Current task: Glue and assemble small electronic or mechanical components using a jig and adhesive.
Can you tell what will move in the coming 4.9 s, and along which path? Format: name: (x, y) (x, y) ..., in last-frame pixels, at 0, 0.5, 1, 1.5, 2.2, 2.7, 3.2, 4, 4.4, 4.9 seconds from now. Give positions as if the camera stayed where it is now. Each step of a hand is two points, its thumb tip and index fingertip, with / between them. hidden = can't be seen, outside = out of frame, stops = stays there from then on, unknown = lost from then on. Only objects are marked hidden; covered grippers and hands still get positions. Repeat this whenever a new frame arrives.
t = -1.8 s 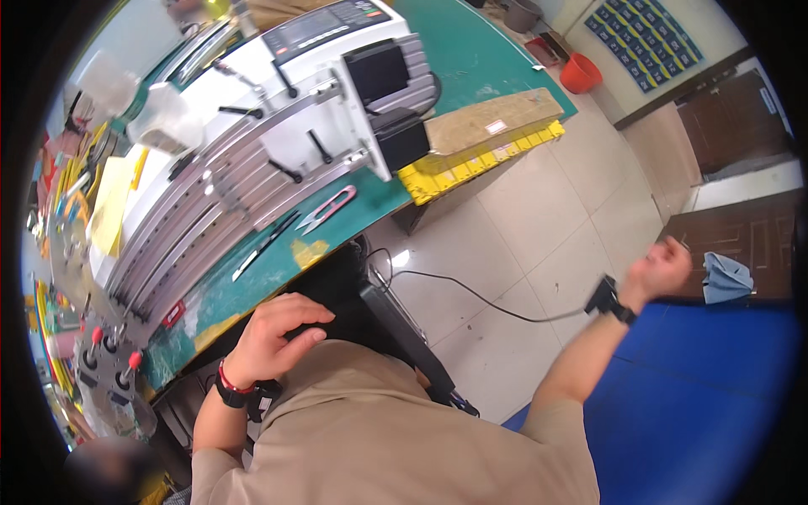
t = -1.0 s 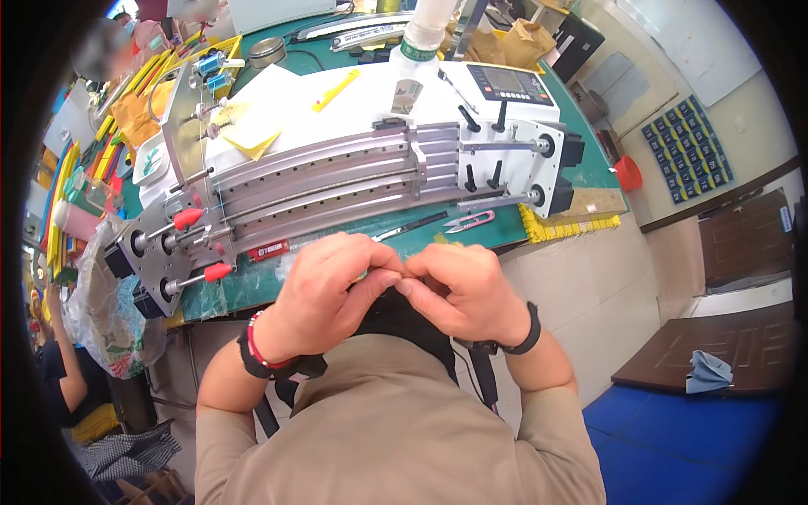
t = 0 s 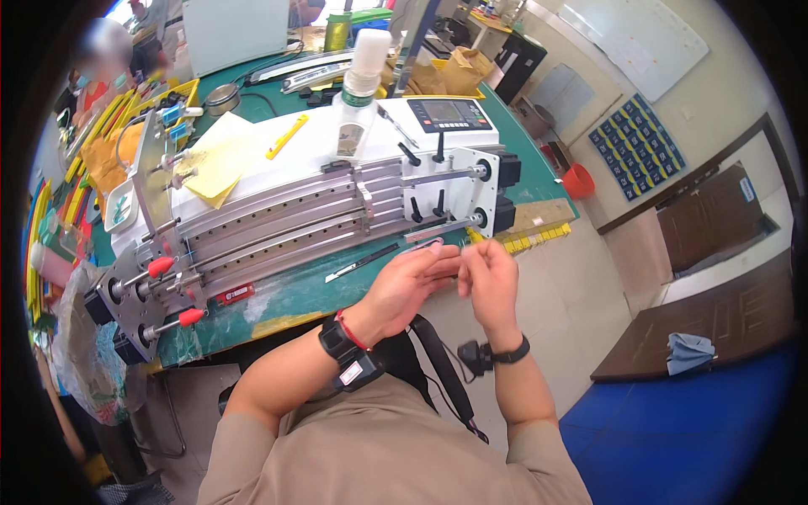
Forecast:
thin clear fishing line with hook: (461, 260) (450, 232) (421, 283) (344, 328) (211, 307) (221, 316) (239, 282) (283, 271) hidden hidden
left hand: (438, 247)/(463, 252) (432, 255)/(447, 253) (347, 278)/(356, 301) (265, 356)/(267, 367) (208, 317)/(191, 303) (209, 316)/(200, 304) (233, 291)/(226, 295) (221, 316)/(218, 318) (314, 356)/(309, 351) (310, 349)/(306, 344)
right hand: (466, 246)/(461, 256) (458, 217)/(459, 227) (459, 258)/(457, 268) (420, 250)/(420, 263) (217, 300)/(218, 284) (237, 319)/(241, 321) (252, 260)/(253, 262) (363, 228)/(352, 254) (442, 153)/(463, 179) (451, 160)/(461, 181)

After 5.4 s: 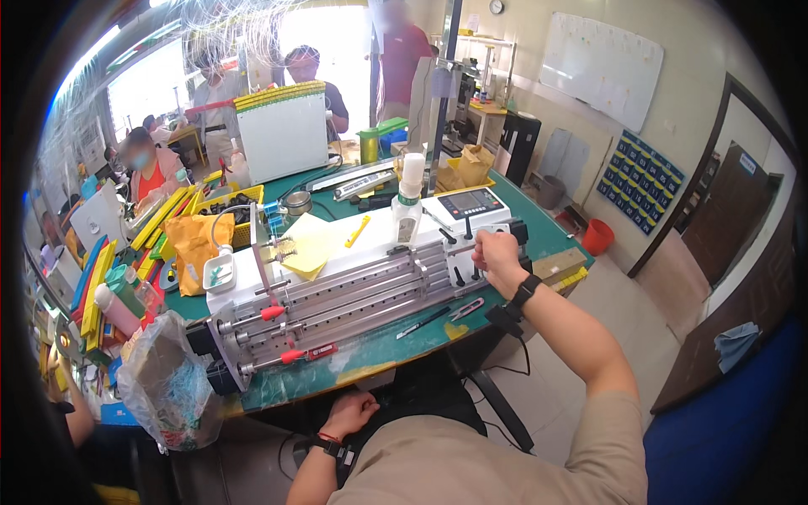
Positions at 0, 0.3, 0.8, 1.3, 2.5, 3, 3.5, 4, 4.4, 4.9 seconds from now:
thin clear fishing line with hook: hidden (444, 253) (426, 268) (397, 307) (540, 327) (544, 320) (576, 286) hidden hidden hidden
left hand: (377, 408)/(373, 405) (377, 408)/(374, 404) (389, 405)/(386, 400) (308, 332)/(300, 343) (540, 322)/(536, 325) (543, 321)/(539, 322) (509, 319)/(512, 306) (502, 321)/(503, 307) stops
right hand: (475, 235)/(476, 243) (468, 248)/(465, 252) (452, 259)/(446, 262) (405, 308)/(402, 316) (542, 331)/(540, 329) (544, 325)/(540, 331) (575, 287)/(573, 292) (571, 303)/(574, 302) (562, 298)/(563, 296) (572, 286)/(573, 283)

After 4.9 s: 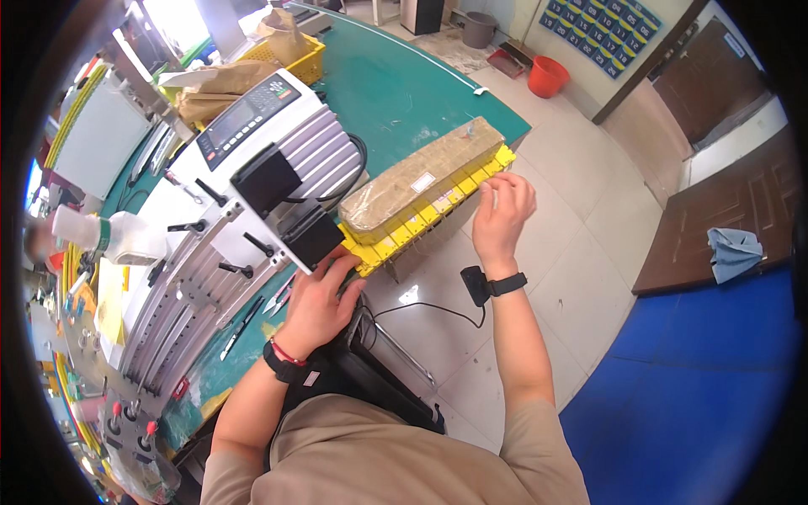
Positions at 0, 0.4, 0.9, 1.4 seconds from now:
thin clear fishing line with hook: (486, 184) (407, 260) (263, 401) (252, 256)
left hand: (358, 285)/(355, 260) (369, 371)/(377, 356) (263, 408)/(254, 404) (220, 357)/(220, 333)
right hand: (487, 187)/(488, 181) (504, 377)/(511, 372) (271, 402)/(271, 400) (236, 200)/(251, 207)

